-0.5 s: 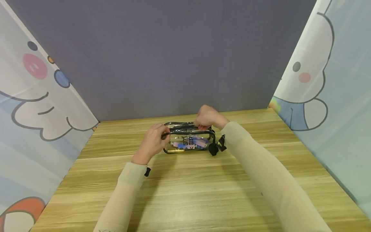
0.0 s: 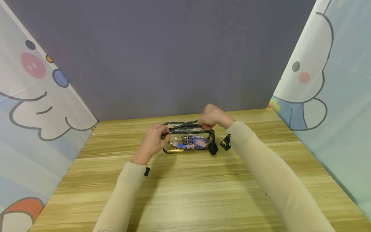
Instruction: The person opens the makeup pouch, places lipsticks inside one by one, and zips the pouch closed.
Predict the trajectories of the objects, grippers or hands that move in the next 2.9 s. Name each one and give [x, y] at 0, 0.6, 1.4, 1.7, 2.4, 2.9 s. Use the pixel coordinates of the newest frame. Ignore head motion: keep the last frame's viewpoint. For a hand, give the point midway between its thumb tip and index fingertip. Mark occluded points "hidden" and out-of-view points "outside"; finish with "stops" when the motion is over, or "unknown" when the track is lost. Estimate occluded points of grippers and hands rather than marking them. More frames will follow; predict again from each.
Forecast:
right hand: [204, 124] [209, 125] [213, 126] [214, 126] [216, 129] unknown

